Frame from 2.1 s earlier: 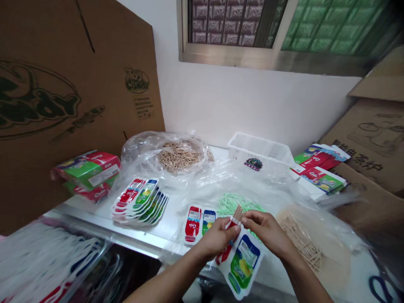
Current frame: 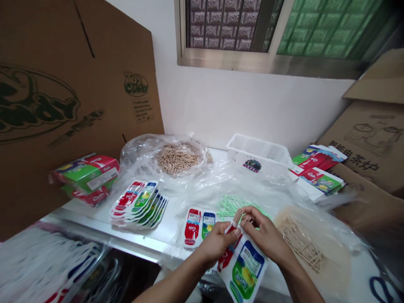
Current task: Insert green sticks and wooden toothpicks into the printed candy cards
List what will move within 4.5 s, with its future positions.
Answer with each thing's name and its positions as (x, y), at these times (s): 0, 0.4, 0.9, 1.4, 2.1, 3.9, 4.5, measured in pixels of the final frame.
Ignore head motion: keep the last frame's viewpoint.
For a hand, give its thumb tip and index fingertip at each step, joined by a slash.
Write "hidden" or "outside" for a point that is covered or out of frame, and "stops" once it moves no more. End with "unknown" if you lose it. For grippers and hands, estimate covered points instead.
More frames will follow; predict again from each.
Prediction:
red, blue and green candy card: (242, 263) (242, 264) (241, 263) (237, 257) (223, 224) (140, 198) (134, 201)
left hand: (242, 230)/(245, 238) (242, 233)/(245, 239) (241, 232)/(243, 240) (239, 231)/(241, 239) (221, 222)/(226, 215) (136, 195)/(125, 190) (193, 235)/(189, 223)
right hand: (243, 222)/(239, 217) (243, 223)/(243, 225) (240, 220)/(239, 225) (239, 218)/(236, 223) (252, 213)/(249, 205) unknown

